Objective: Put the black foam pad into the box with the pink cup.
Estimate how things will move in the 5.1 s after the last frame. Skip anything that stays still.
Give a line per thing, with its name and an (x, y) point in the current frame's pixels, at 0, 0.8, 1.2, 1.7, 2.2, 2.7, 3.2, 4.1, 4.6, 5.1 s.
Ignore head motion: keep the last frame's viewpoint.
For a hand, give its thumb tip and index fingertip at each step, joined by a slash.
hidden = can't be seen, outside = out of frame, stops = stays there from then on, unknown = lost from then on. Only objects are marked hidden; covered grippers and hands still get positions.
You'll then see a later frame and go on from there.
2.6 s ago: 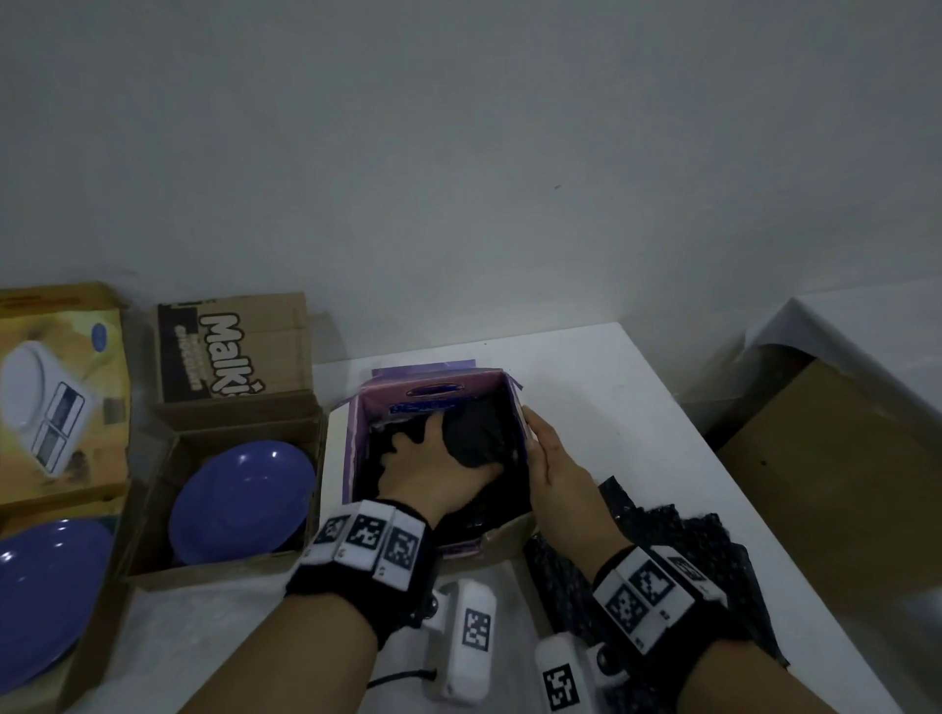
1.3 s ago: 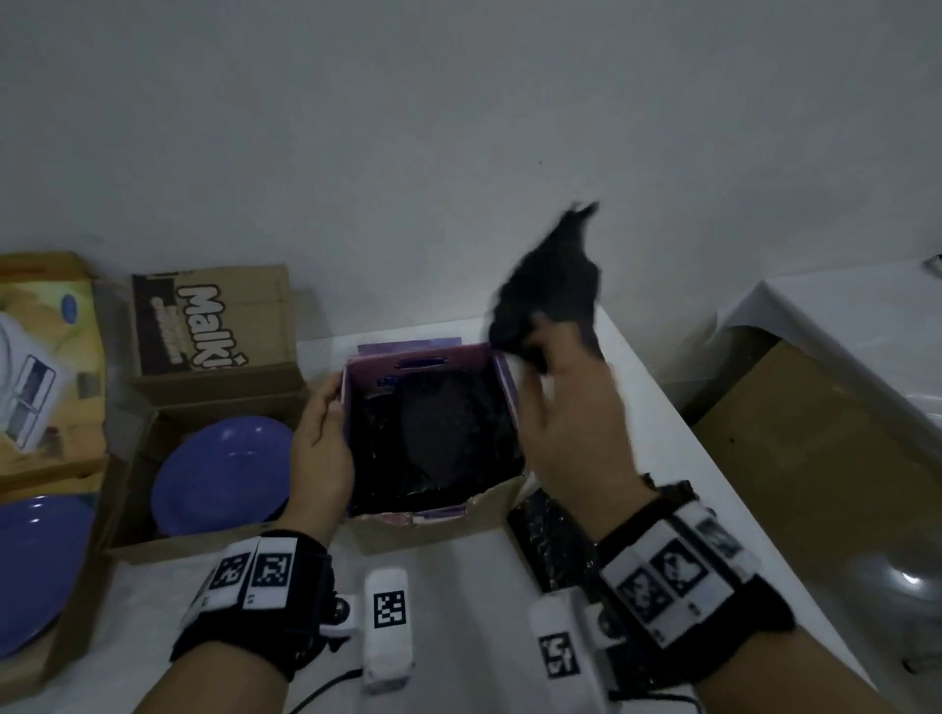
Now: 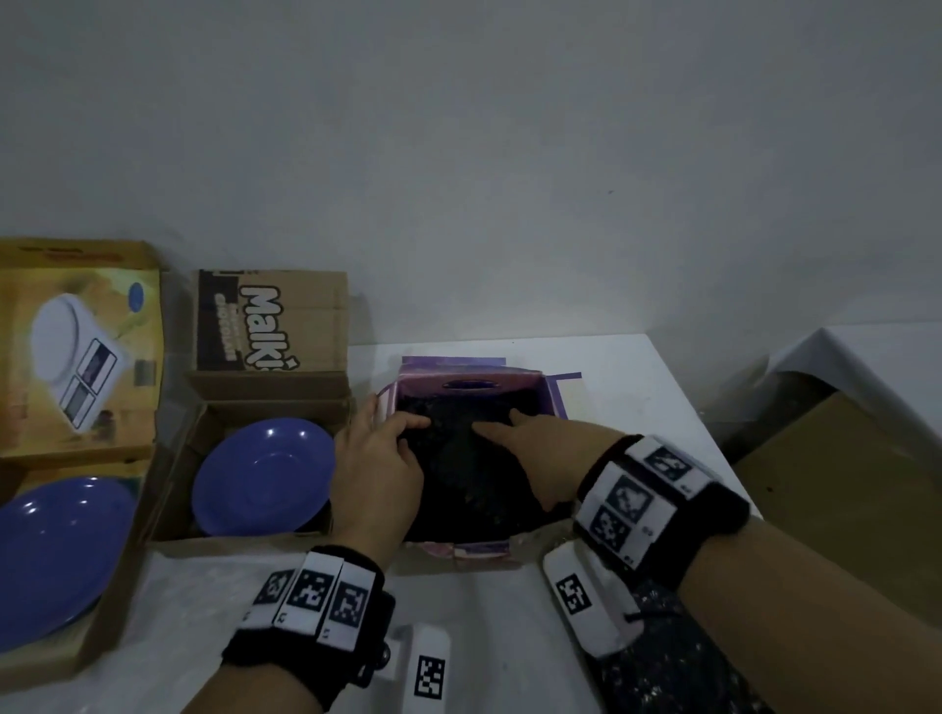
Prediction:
bunch of black foam sheets: (670, 655) (670, 655) (670, 655) (670, 655) (670, 655) (670, 655) (750, 640) (528, 439) (498, 443) (500, 450)
left hand: (397, 443)/(429, 422) (401, 423)/(418, 392) (401, 452)/(419, 396) (390, 463)/(416, 400) (396, 417)/(406, 379) (399, 419)/(406, 382) (401, 418)/(405, 383) (392, 400)/(412, 382) (406, 426)/(409, 378) (407, 432)/(404, 381)
right hand: (532, 489)/(474, 415) (444, 520)/(425, 423) (457, 515)/(432, 425) (495, 491)/(452, 406) (428, 512)/(402, 434) (619, 441)/(614, 446) (602, 573)/(607, 566) (436, 504)/(443, 488) (432, 522)/(431, 415) (478, 422)/(476, 379)

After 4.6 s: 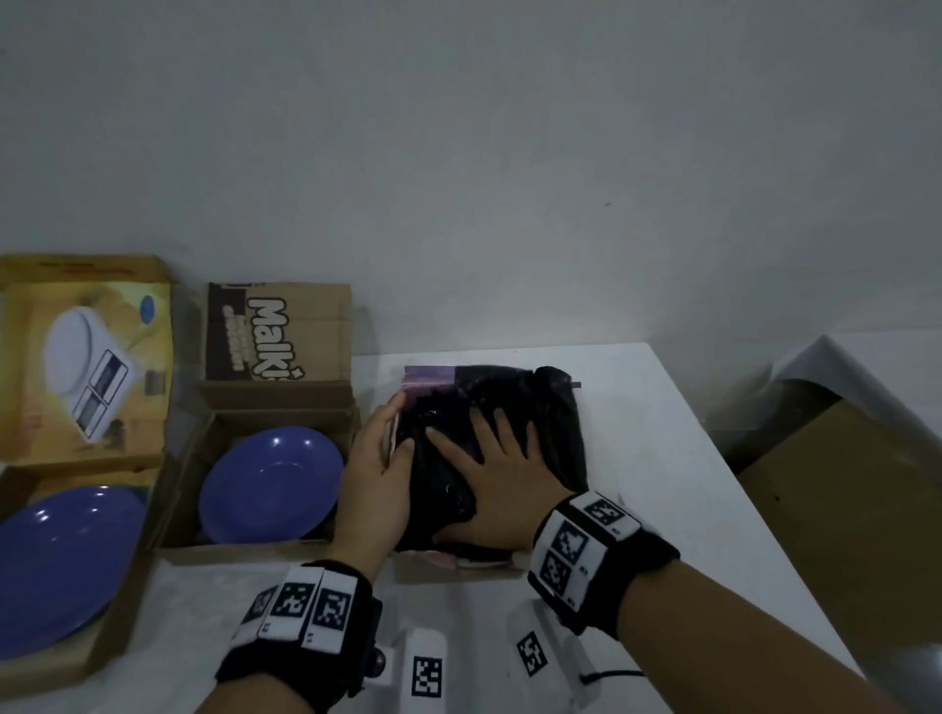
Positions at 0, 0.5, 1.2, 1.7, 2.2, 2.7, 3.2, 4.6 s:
left hand: (406, 436)/(409, 389) (408, 443)/(404, 392) (553, 495)/(515, 409) (543, 487)/(547, 420) (548, 485)/(536, 425) (554, 482)/(533, 413) (543, 512)/(487, 406) (543, 513)/(529, 422)
right hand: (432, 532)/(431, 425) (477, 432)/(475, 390) (584, 438)/(585, 433) (583, 439)/(585, 434) (585, 439)/(588, 435) (588, 439)/(590, 433) (578, 438)/(581, 434) (575, 441)/(578, 439)

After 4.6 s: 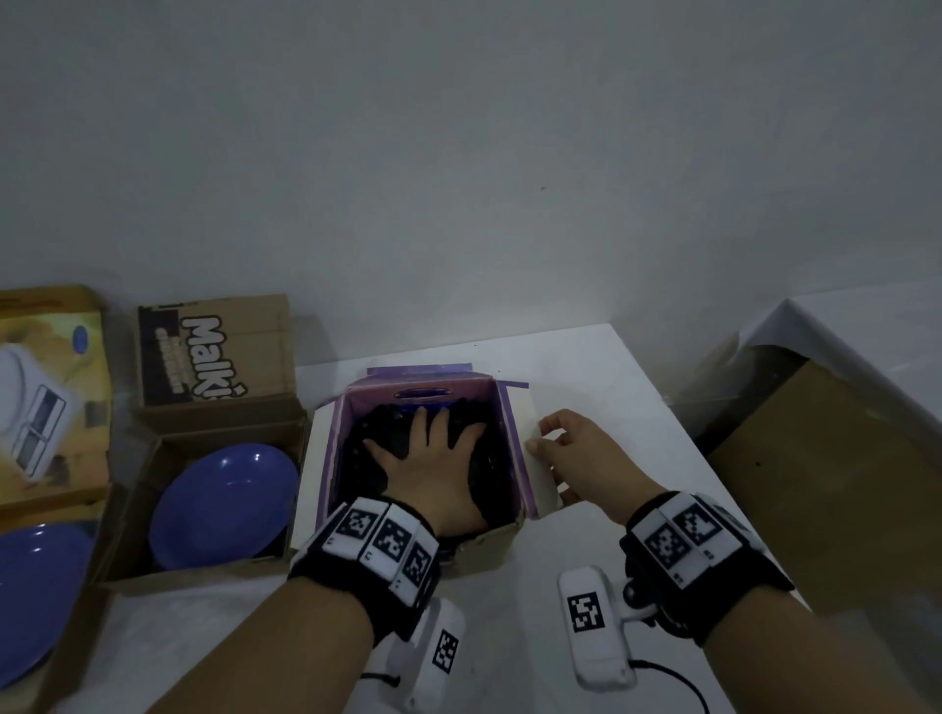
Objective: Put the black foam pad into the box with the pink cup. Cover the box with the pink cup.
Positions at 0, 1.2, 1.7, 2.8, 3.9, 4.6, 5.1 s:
cardboard box with pink-purple lining: (427, 471) (427, 471) (424, 476) (427, 476) (426, 483) (417, 494) (415, 497)
left hand: (502, 513)/(485, 420) (406, 448)/(370, 411) (499, 450)/(497, 410) (321, 396)/(333, 381) (343, 417)/(342, 405) (366, 513)/(332, 423) (354, 475)/(322, 430)
right hand: (529, 436)/(532, 433) (527, 440)/(531, 434) (530, 441)/(534, 435) (502, 433)/(499, 413) (518, 408)/(503, 466) (478, 522)/(475, 516) (485, 508)/(503, 518)

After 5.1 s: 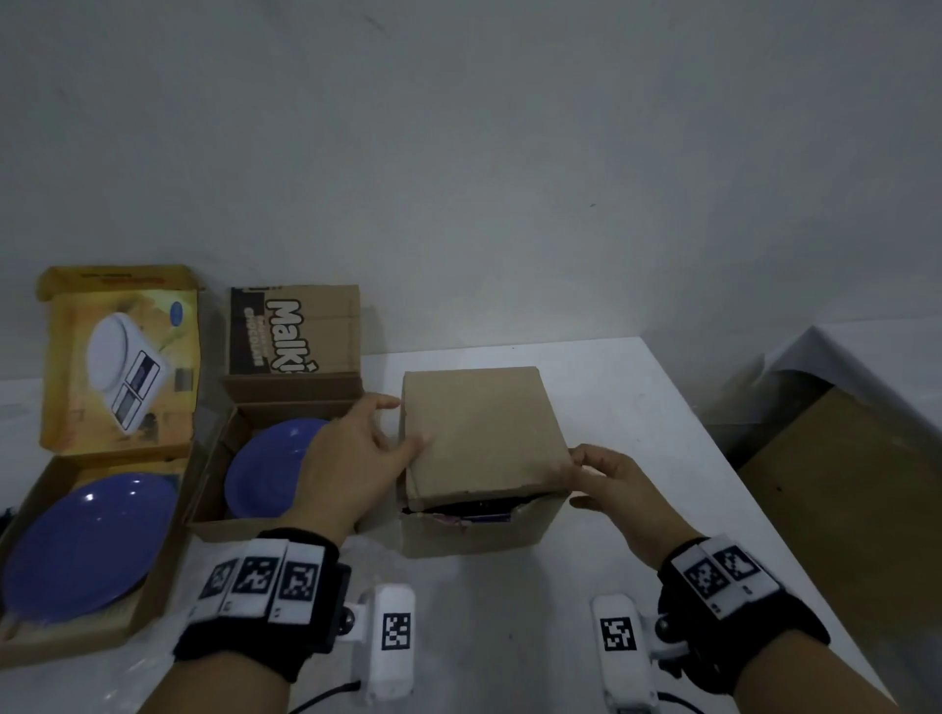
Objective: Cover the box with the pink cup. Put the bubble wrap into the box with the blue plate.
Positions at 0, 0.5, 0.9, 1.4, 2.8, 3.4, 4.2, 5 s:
cardboard box with pink-purple lining: (480, 456) (482, 454) (483, 457) (486, 456) (523, 422) (530, 426) stops
clear bubble wrap piece: hidden hidden hidden hidden hidden hidden (261, 525) (270, 486)
left hand: (430, 433)/(399, 395) (470, 424)/(428, 371) (471, 424)/(431, 370) (474, 422)/(434, 368) (499, 396)/(458, 362) (219, 500)/(231, 471) (227, 479)/(222, 435) (227, 488)/(223, 438)
right hand: (543, 468)/(557, 480) (545, 471)/(575, 452) (503, 528)/(507, 518) (506, 520)/(513, 516) (535, 469)/(541, 411) (322, 527)/(313, 499) (308, 540)/(295, 541) (300, 500)/(305, 493)

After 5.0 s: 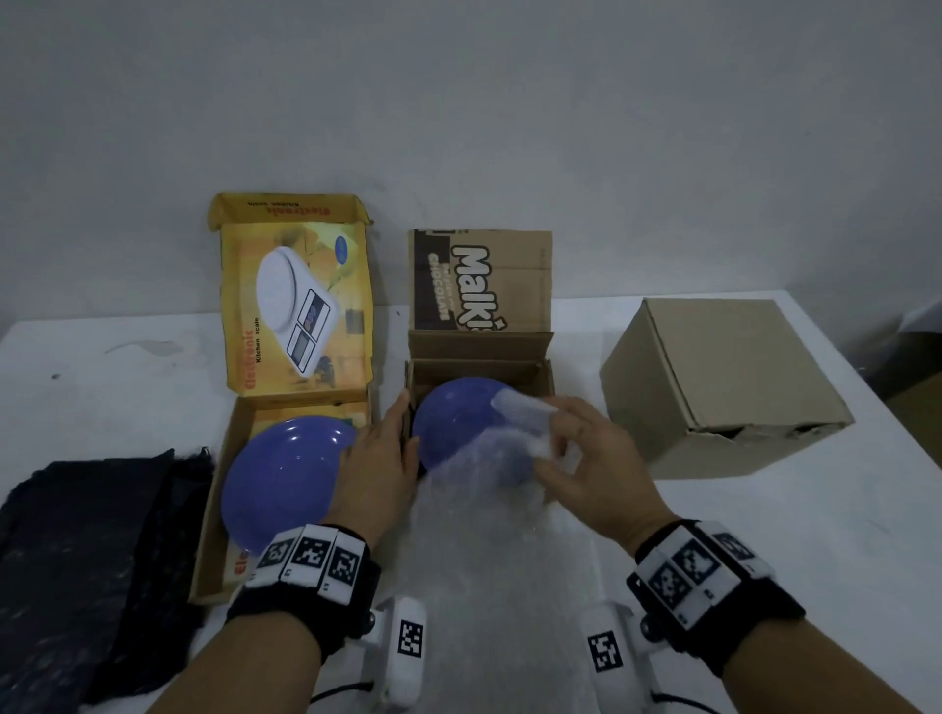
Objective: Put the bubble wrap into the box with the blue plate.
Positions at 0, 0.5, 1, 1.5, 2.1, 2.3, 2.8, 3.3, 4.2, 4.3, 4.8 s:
clear bubble wrap piece: (508, 439) (515, 476) (550, 410) (532, 461) (528, 464) (527, 464) (535, 463) stops
clear bubble wrap piece: hidden hidden hidden hidden hidden hidden hidden (525, 469) (487, 525) (495, 473) (541, 425)
right hand: (532, 454)/(541, 447) (512, 499)/(531, 487) (537, 435)/(537, 382) (550, 486)/(542, 467) (530, 455)/(514, 436) (533, 446)/(531, 447) (489, 560)/(479, 519) (559, 487)/(539, 475) (507, 547)/(500, 544) (533, 471)/(511, 467) (541, 438)/(552, 420)

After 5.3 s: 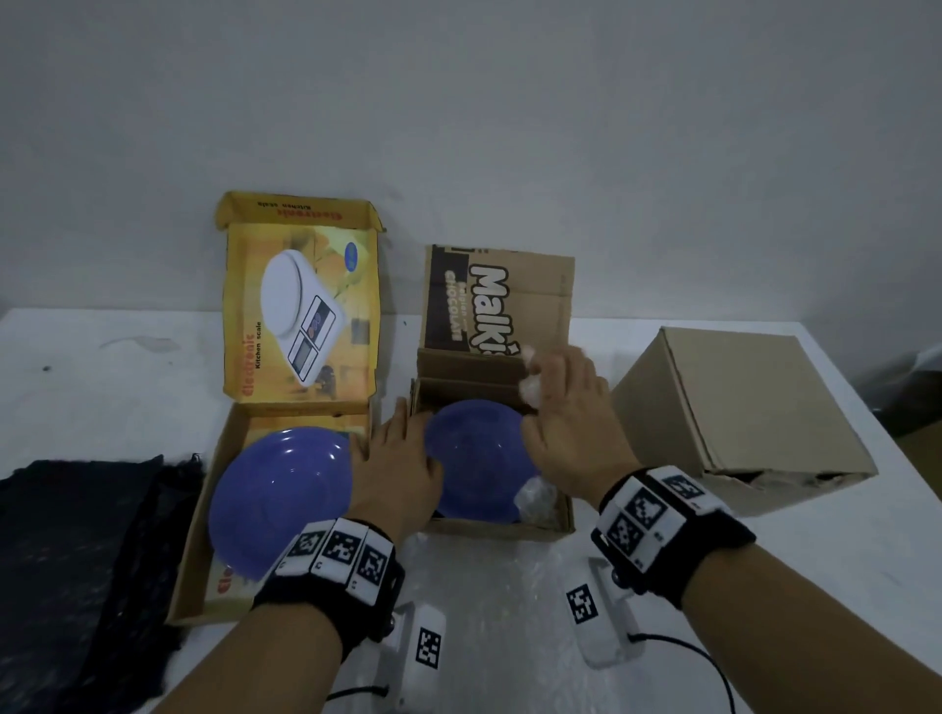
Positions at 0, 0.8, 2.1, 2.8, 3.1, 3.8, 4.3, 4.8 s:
clear bubble wrap piece: (530, 383) (503, 401) (528, 412) stops
clear bubble wrap piece: hidden hidden hidden (544, 512) (541, 482) (428, 451) (432, 467) (433, 472)
left hand: (434, 446)/(427, 400) (430, 450)/(420, 404) (430, 452)/(416, 385) (415, 453)/(408, 395) (416, 450)/(406, 398) (403, 449)/(404, 399) (400, 437)/(403, 396) (401, 438)/(403, 398)
right hand: (532, 416)/(528, 373) (523, 417)/(523, 404) (503, 499)/(493, 491) (590, 498)/(552, 469) (562, 489)/(559, 448) (429, 482)/(433, 470) (412, 471)/(457, 435) (429, 474)/(453, 446)

